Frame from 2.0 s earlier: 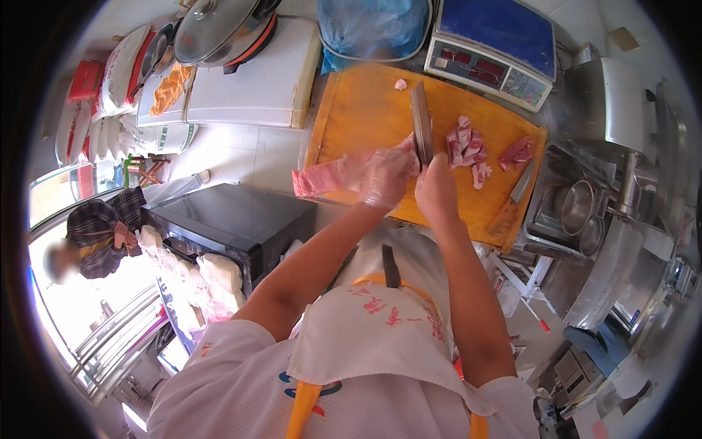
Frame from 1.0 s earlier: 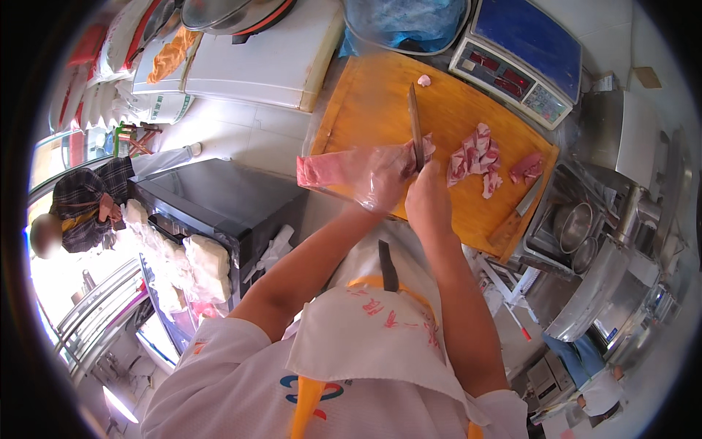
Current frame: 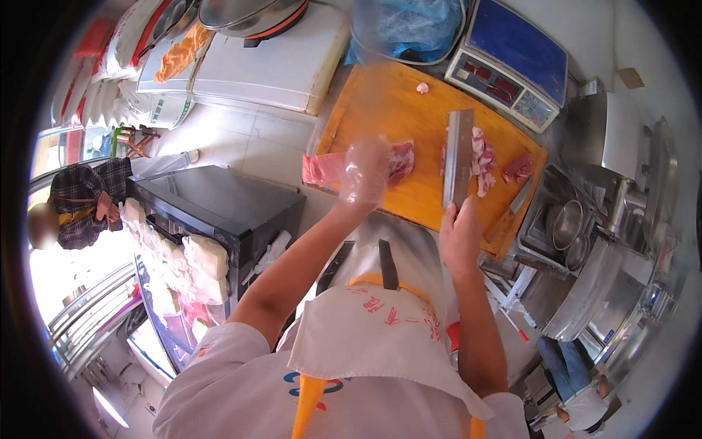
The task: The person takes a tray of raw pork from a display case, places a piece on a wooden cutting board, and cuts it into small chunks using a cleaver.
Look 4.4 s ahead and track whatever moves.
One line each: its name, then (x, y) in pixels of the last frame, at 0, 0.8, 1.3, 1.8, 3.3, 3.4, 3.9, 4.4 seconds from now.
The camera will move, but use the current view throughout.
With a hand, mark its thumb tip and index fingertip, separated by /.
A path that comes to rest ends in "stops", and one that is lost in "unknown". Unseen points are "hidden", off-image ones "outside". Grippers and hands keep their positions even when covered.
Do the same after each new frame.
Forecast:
steel cleaver with wooden handle: (458, 160) (407, 173) (456, 145) (473, 163) (407, 148) (412, 172) (444, 138) (395, 171)
long strip of raw pork: (353, 166) (347, 169) (345, 166) (366, 164) (349, 164) (351, 165) (375, 157) (344, 169)
left hand: (388, 151)/(387, 150) (390, 167)/(391, 156) (391, 152)/(388, 151) (367, 177)/(363, 156) (401, 160)/(399, 147) (398, 165)/(397, 150) (385, 148)/(379, 145) (379, 171)/(370, 159)
right hand: (447, 204)/(456, 201) (404, 209)/(412, 204) (445, 181)/(453, 180) (461, 201)/(465, 202) (411, 199)/(418, 194) (410, 213)/(419, 207) (441, 179)/(451, 172) (399, 214)/(407, 211)

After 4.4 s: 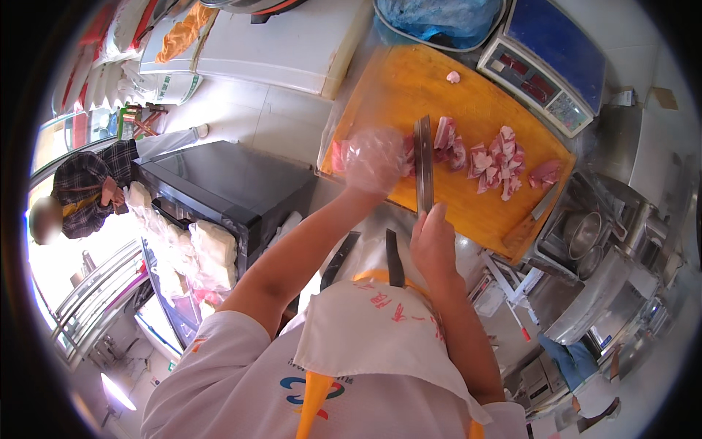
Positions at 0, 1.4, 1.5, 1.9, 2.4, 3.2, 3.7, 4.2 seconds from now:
steel cleaver with wooden handle: (423, 167) (486, 170) (469, 169) (427, 159) (411, 139) (456, 141) (440, 165) (414, 169)
long strip of raw pork: (367, 157) (423, 165) (408, 168) (391, 152) stops
left hand: (405, 163)/(397, 148) (400, 148)/(392, 148) (389, 146)/(383, 146) (379, 145)/(378, 139) (388, 157)/(387, 151) (379, 146)/(378, 133) stops
right hand: (423, 213)/(432, 210) (484, 203)/(500, 185) (478, 203)/(490, 187) (427, 207)/(438, 200) (406, 192)/(416, 187) (444, 188)/(453, 189) (435, 212)/(445, 211) (413, 222)/(424, 219)

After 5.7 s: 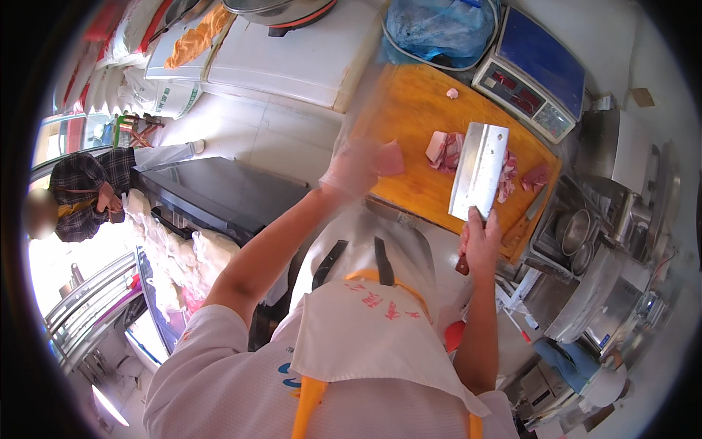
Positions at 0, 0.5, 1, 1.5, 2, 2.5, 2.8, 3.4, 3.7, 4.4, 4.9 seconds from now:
steel cleaver with wooden handle: (478, 173) (444, 178) (422, 171) (432, 137) (431, 157) (441, 129) (416, 168) (420, 131) (447, 128) (440, 157) (422, 160)
long strip of raw pork: (385, 159) (404, 167) (405, 168) (408, 163) (407, 156) (403, 162) (402, 161) (399, 159) (394, 158) (412, 162) (385, 178)
left hand: (373, 169)/(383, 152) (389, 170)/(392, 158) (405, 166)/(408, 160) (405, 162)/(407, 154) (398, 159)/(398, 156) (388, 149)/(388, 143) (389, 152)/(386, 143) (403, 159)/(402, 157) (363, 147)/(369, 148) (418, 163)/(412, 161) (389, 179)/(386, 182)
right hand: (475, 207)/(474, 215) (442, 224)/(451, 225) (418, 218)/(427, 218) (433, 171)/(441, 175) (438, 201)/(446, 204) (431, 173)/(441, 163) (418, 216)/(428, 213) (419, 171)/(430, 166) (440, 168)/(447, 165) (449, 203)/(456, 205) (431, 199)/(439, 197)

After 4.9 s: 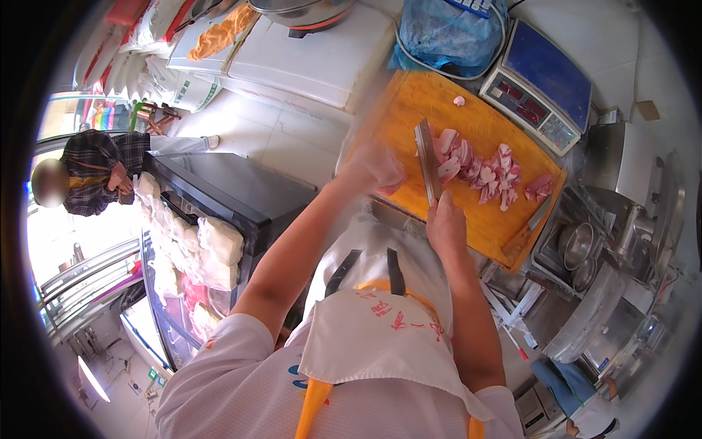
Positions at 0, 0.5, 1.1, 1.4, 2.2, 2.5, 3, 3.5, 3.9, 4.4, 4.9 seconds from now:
steel cleaver with wooden handle: (428, 165) (437, 174) (428, 192) (433, 178) (417, 188) (411, 176) (407, 130) (415, 136) (419, 166) (436, 145) (446, 169)
long strip of raw pork: (392, 179) (397, 163) (402, 171) (400, 171) (398, 169) (398, 169) (395, 162) (404, 164) (407, 162) (406, 170) (408, 174)
left hand: (395, 180)/(392, 183) (372, 153)/(368, 149) (404, 185)/(395, 180) (391, 167)/(384, 178) (392, 151)/(389, 159) (400, 162)/(396, 158) (398, 160)/(393, 162) (410, 163)/(400, 155) (409, 171)/(405, 160) (380, 166)/(382, 159) (414, 175)/(409, 168)
right hand: (434, 202)/(442, 201) (440, 218)/(448, 219) (431, 235)/(440, 230) (434, 223)/(442, 224) (427, 235)/(436, 233) (419, 222)/(428, 221) (413, 172)/(422, 172) (423, 179)/(430, 175) (428, 207)/(433, 203) (437, 192)/(443, 193) (449, 214)/(455, 215)

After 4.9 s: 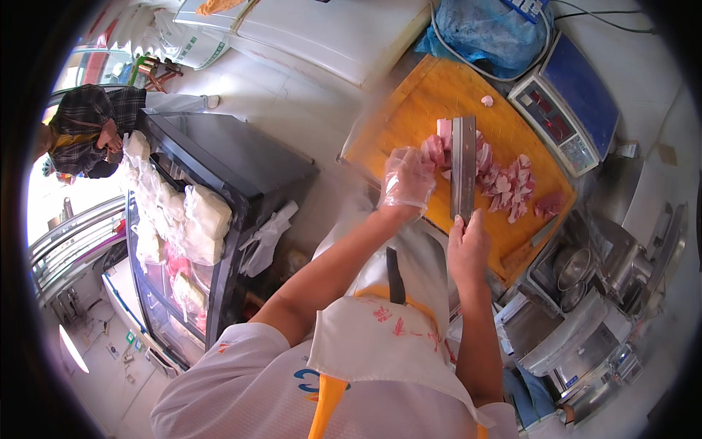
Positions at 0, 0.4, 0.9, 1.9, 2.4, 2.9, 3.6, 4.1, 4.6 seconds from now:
steel cleaver with wooden handle: (463, 170) (440, 171) (446, 177) (412, 164) (414, 147) (415, 153) (418, 119) (540, 222) (555, 195)
long strip of raw pork: (419, 167) (410, 164) (399, 148) (394, 143) (399, 147) (400, 142) (399, 135) hidden hidden
left hand: (425, 169)/(422, 161) (408, 170)/(410, 168) (386, 155)/(384, 140) (402, 155)/(395, 146) (402, 159)/(397, 153) (403, 152)/(401, 144) (398, 148)/(395, 142) (437, 146)/(432, 128) (385, 121)/(371, 107)
right hand: (458, 219)/(464, 221) (443, 221)/(450, 218) (444, 226)/(451, 226) (416, 216)/(427, 211) (414, 198)/(427, 188) (416, 199)/(425, 194) (419, 162)/(429, 151) (517, 256)/(525, 260) (550, 236)/(560, 230)

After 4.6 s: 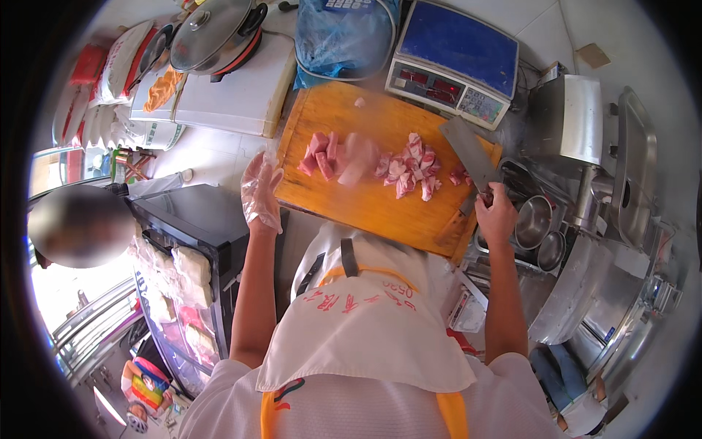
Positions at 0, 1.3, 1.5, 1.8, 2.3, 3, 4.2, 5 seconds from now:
small steel bowl: (551, 250) (551, 250) (551, 250) (551, 250) (551, 250) (551, 250) (552, 285) (480, 368)
left hand: (267, 161)/(263, 153) (287, 228)/(298, 203) (317, 234)/(322, 203) (299, 200)/(307, 185) (330, 168)/(342, 166) (330, 195)/(336, 192) (480, 257)/(478, 252) (486, 302)/(481, 301)
right hand: (482, 197)/(490, 186) (308, 292)/(314, 289) (320, 298)/(318, 296) (370, 311)/(385, 301) (497, 304)/(496, 310) (521, 265)/(521, 272) (545, 301)/(541, 304) (462, 378)/(457, 379)

